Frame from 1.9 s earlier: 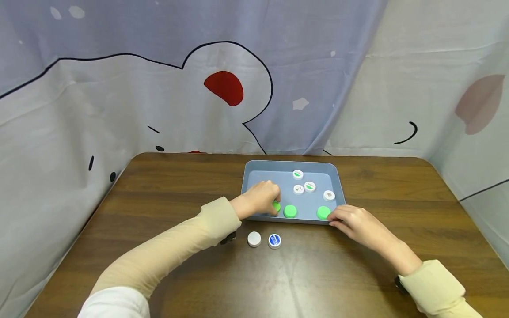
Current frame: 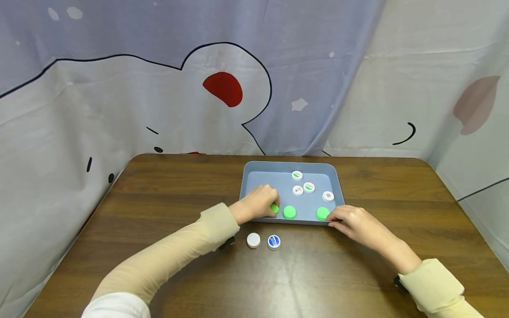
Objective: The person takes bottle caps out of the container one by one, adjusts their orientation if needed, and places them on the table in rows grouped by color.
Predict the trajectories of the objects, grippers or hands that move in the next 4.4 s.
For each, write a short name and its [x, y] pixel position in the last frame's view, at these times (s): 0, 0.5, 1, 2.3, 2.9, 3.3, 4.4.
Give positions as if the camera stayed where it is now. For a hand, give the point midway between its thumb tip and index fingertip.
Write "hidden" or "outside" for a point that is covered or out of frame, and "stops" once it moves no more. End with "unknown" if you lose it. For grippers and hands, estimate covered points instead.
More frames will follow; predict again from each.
lime green bottle cap: [274, 208] [276, 205] [275, 204] [261, 231] [255, 254] [253, 263] [251, 261]
left hand: [271, 211] [273, 207] [273, 206] [259, 232] [254, 254] [251, 263] [251, 263]

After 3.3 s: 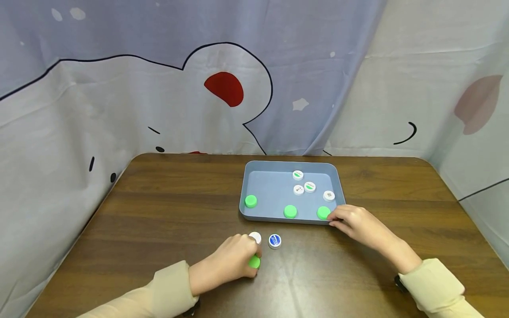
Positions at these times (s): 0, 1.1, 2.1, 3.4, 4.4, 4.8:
left hand: [252, 262] [252, 262] [257, 234] [257, 198] [253, 200] [252, 198]

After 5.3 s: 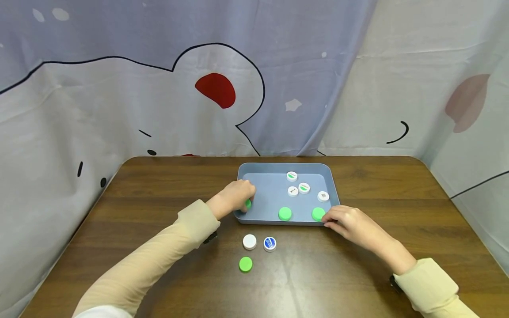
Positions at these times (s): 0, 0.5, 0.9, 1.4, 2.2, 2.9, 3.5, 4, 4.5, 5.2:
mint green bottle cap: [247, 204] [249, 203] [252, 201] [257, 201] [267, 212] [273, 236] [276, 253] [275, 266] stops
left hand: [245, 203] [247, 202] [251, 201] [256, 201] [265, 212] [268, 238] [269, 254] [266, 264] [266, 265] [272, 260]

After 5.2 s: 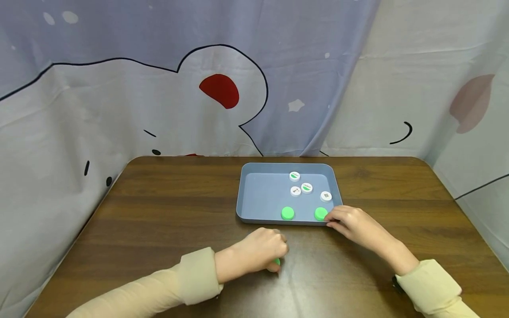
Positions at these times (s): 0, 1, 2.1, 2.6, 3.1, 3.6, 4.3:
left hand: [274, 259] [286, 214] [289, 187] [293, 185] [294, 187] [295, 190] [295, 193]

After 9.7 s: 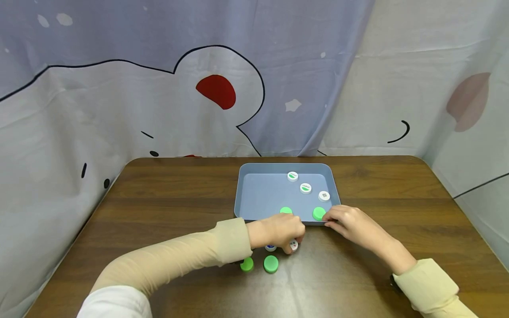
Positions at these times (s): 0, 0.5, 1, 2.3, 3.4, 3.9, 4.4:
left hand: [290, 244] [296, 239] [297, 214] [286, 210] [283, 212] [287, 206] [292, 214]

